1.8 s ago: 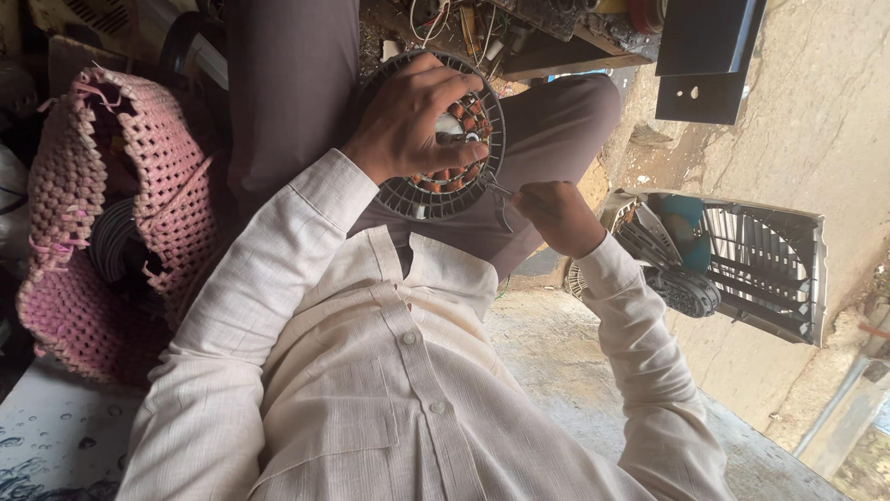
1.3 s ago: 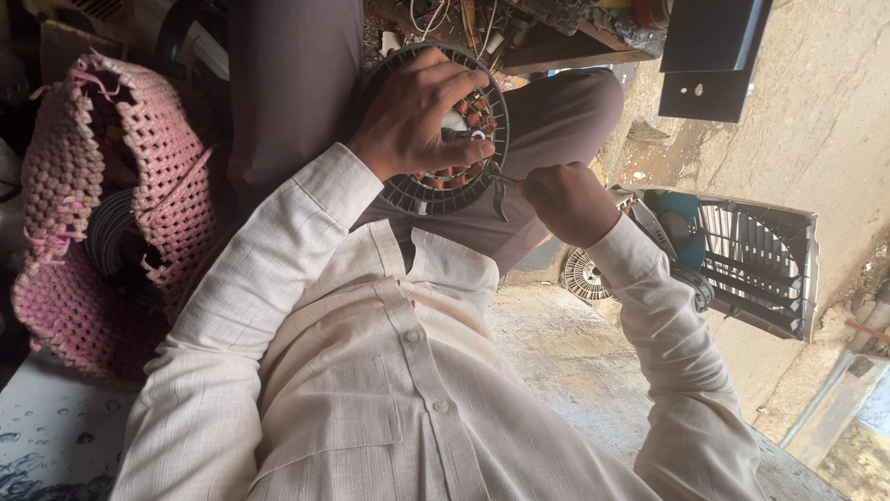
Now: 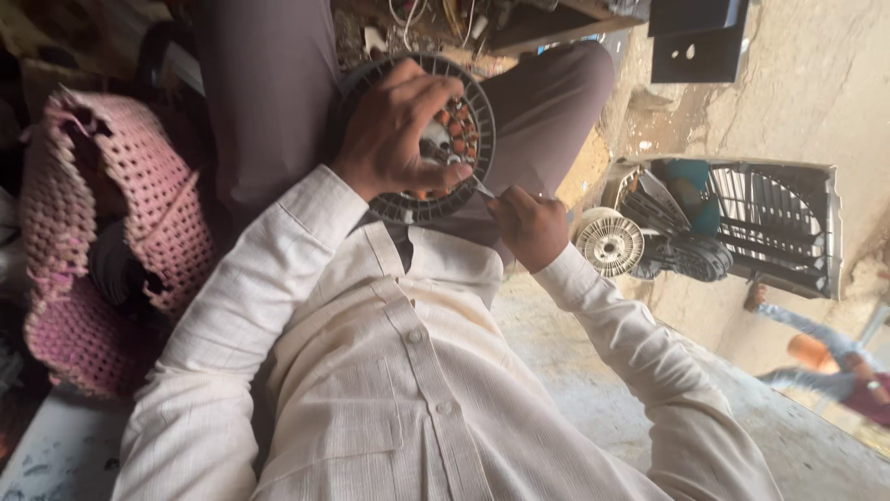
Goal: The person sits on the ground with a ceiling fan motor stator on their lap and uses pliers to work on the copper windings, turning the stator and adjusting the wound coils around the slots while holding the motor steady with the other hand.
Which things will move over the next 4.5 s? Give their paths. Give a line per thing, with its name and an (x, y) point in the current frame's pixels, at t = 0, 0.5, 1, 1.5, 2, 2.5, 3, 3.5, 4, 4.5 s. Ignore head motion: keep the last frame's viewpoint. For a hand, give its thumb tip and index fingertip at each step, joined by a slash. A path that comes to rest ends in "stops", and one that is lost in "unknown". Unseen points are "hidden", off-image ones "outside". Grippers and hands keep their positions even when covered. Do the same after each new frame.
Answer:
right hand: (490, 202)/(505, 207) (496, 200)/(501, 198) (490, 202)/(496, 198) (502, 192)/(510, 188) (496, 198)/(507, 198) (496, 201)/(499, 200) (492, 217)/(482, 187) (488, 206)/(480, 199) (475, 205)/(479, 191) (479, 216)/(492, 206)

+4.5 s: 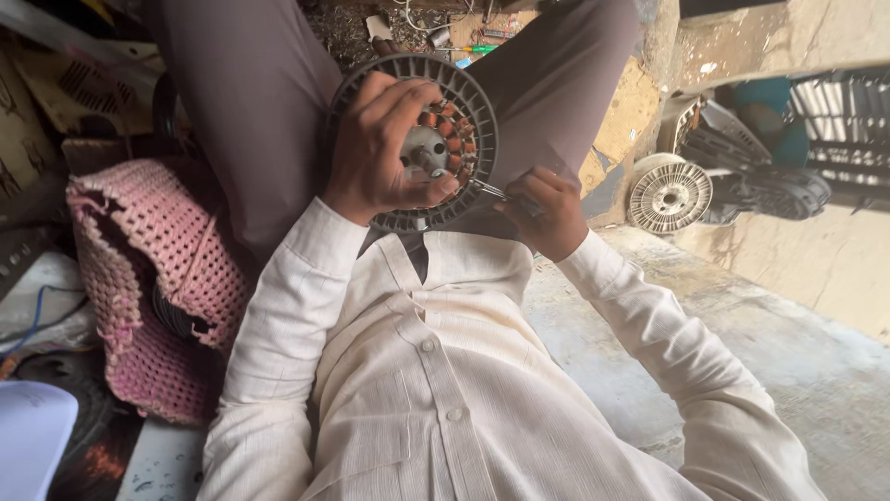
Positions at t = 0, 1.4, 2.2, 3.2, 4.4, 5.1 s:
right hand: (498, 205)/(510, 193) (500, 213)/(494, 178) (479, 201)/(477, 183) (507, 208)/(503, 198) (502, 191)/(520, 190) (498, 232)/(480, 209)

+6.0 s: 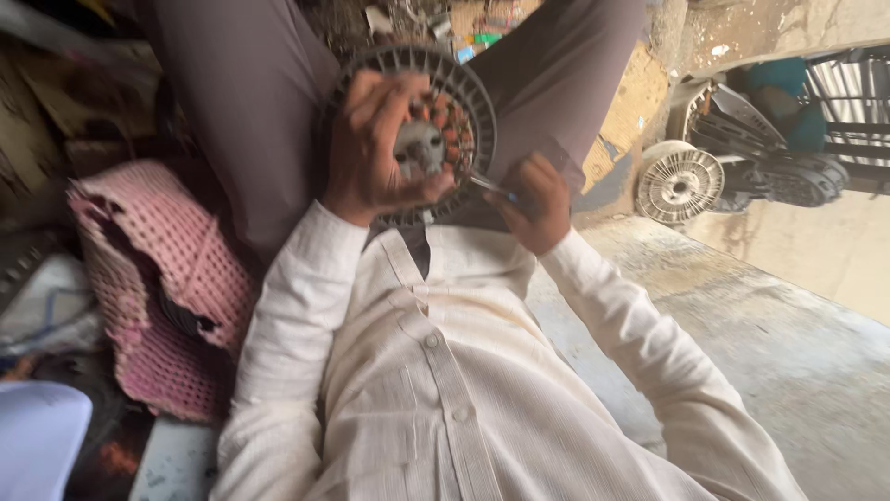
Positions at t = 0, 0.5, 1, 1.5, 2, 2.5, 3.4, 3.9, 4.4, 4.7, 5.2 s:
metal pliers: (492, 188) (489, 173) (502, 191) (498, 183) (502, 177) (504, 184) (515, 158) (503, 159) (508, 163) (503, 169) (507, 175)
left hand: (455, 180)/(424, 86) (449, 178)/(407, 93) (451, 195)/(406, 58) (432, 170)/(433, 66) (451, 180)/(451, 76) (472, 161)/(451, 77) (464, 131)/(446, 62) (464, 125)/(443, 60) (462, 118)/(444, 57) (462, 124)/(445, 67) (459, 137)/(442, 68)
right hand: (491, 198)/(506, 192) (512, 169)/(499, 190) (509, 202)/(510, 210) (499, 191)/(494, 202) (513, 184)/(511, 187) (512, 190)/(522, 188) (515, 163)/(503, 172) (522, 164)/(517, 166) (517, 171)/(518, 168) (515, 173)/(508, 170) (501, 206)/(490, 165)

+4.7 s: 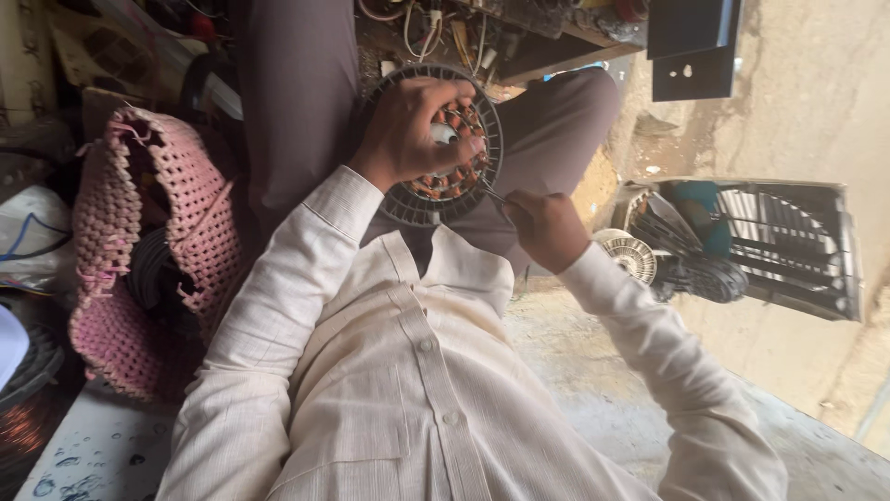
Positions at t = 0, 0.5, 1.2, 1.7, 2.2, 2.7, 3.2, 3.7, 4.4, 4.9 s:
metal pliers: (498, 202) (500, 208) (483, 217) (476, 216) (473, 212) (479, 204) (470, 206) (480, 206) (486, 211) (489, 216)
left hand: (484, 145)/(474, 101) (482, 153)/(473, 100) (471, 172)/(461, 115) (472, 167)/(462, 110) (470, 161)/(461, 106) (469, 152)/(459, 99) (467, 146)/(459, 94) (464, 148)/(453, 98) (474, 167)/(467, 108) (473, 165)/(466, 111)
right hand: (507, 207)/(502, 203) (491, 234)/(485, 198) (475, 237)/(485, 233) (467, 220)/(480, 221) (473, 231)/(473, 214) (475, 214)/(470, 214) (452, 216)/(474, 210) (492, 223)/(493, 216) (497, 217)/(498, 215) (502, 215)/(499, 212)

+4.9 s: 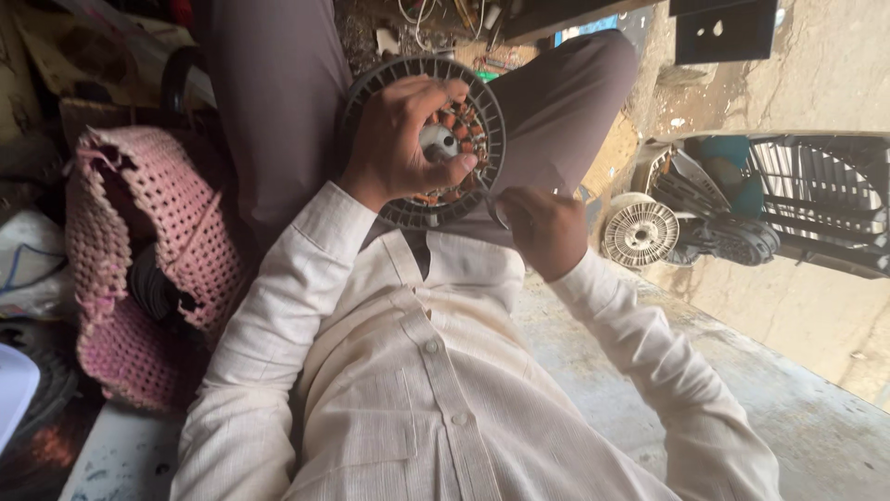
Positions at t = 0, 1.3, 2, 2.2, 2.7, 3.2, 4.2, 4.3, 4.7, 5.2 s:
left hand: (471, 158)/(461, 95) (475, 172)/(458, 102) (464, 160)/(445, 86) (457, 158)/(430, 87) (467, 160)/(442, 77) (469, 151)/(460, 89) (474, 154)/(461, 91) (472, 155)/(461, 97) (473, 148)/(455, 86) (468, 150)/(450, 93)
right hand: (508, 203)/(505, 200) (484, 230)/(486, 218) (498, 212)/(509, 215) (507, 223)/(507, 235) (498, 203)/(506, 216) (509, 199)/(511, 212) (503, 210)/(514, 211) (503, 210)/(514, 212) (504, 207)/(509, 206) (500, 245)/(484, 219)

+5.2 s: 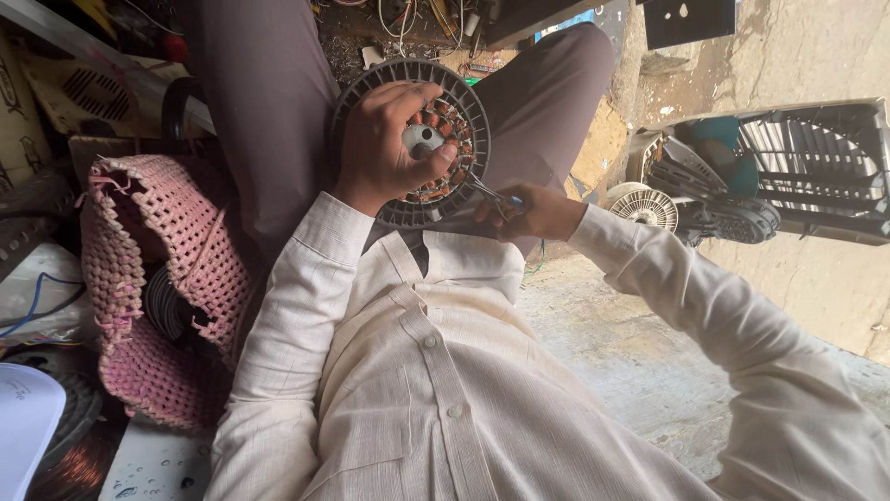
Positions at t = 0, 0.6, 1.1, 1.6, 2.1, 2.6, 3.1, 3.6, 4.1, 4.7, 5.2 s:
metal pliers: (494, 196) (490, 207) (497, 197) (485, 196) (486, 191) (481, 190) (483, 198) (485, 198) (482, 197) (473, 204) (473, 197)
right hand: (498, 240)/(480, 216) (477, 228)/(479, 214) (496, 206)/(504, 197) (505, 204)/(502, 214) (511, 191)/(505, 202) (496, 206)/(497, 187) (492, 233)/(484, 207) (491, 230)/(484, 213) (479, 225)/(481, 208) (470, 205)/(479, 202) (485, 216)/(487, 208)

